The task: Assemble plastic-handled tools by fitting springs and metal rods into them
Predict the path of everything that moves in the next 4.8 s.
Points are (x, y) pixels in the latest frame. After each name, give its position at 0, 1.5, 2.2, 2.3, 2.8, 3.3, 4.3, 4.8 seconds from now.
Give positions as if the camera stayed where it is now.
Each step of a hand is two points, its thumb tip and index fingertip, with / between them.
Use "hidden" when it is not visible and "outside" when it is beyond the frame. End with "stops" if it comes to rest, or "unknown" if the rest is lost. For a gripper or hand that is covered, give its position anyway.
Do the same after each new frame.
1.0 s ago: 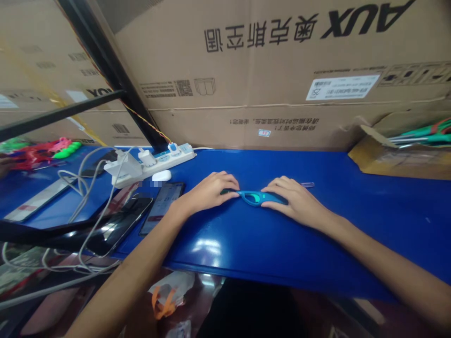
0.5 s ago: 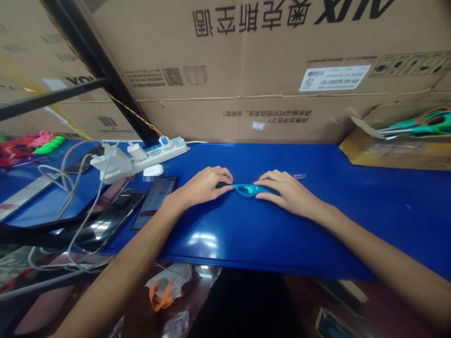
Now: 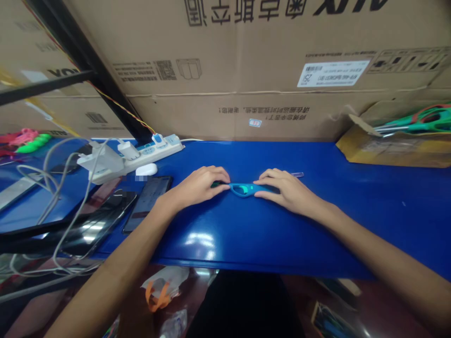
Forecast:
blue plastic-handled lighter with metal rod: (242, 189) (254, 188) (252, 176) (252, 179) (253, 185) (254, 185) (243, 180) (241, 193)
left hand: (229, 187)/(230, 186) (244, 185)/(247, 187) (238, 179)/(245, 168) (238, 179)/(244, 173) (249, 186)/(247, 180) (249, 186)/(248, 182) (246, 187)/(247, 172) (252, 200)/(256, 188)
right hand: (255, 195)/(250, 187) (258, 191)/(265, 190) (272, 185)/(274, 182) (268, 185)/(273, 182) (259, 192)/(262, 189) (259, 194)/(259, 188) (267, 173)/(273, 188) (335, 150)/(325, 154)

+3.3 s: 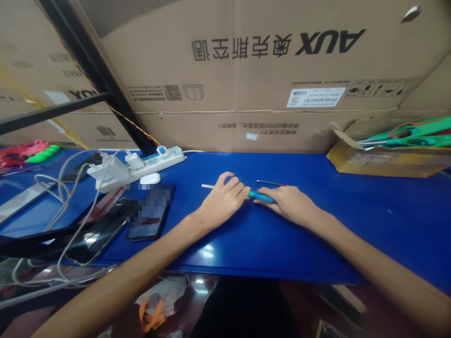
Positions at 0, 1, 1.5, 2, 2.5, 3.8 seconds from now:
blue plastic-handled lighter with metal rod: (252, 194) (242, 189) (240, 201) (244, 207) stops
left hand: (248, 195)/(247, 191) (245, 196)/(246, 181) (251, 208)/(254, 197) (258, 219)/(261, 209) (258, 221)/(264, 219) (264, 224)/(265, 212)
right hand: (257, 202)/(257, 197) (264, 182)/(270, 196) (323, 162)/(315, 166) unknown

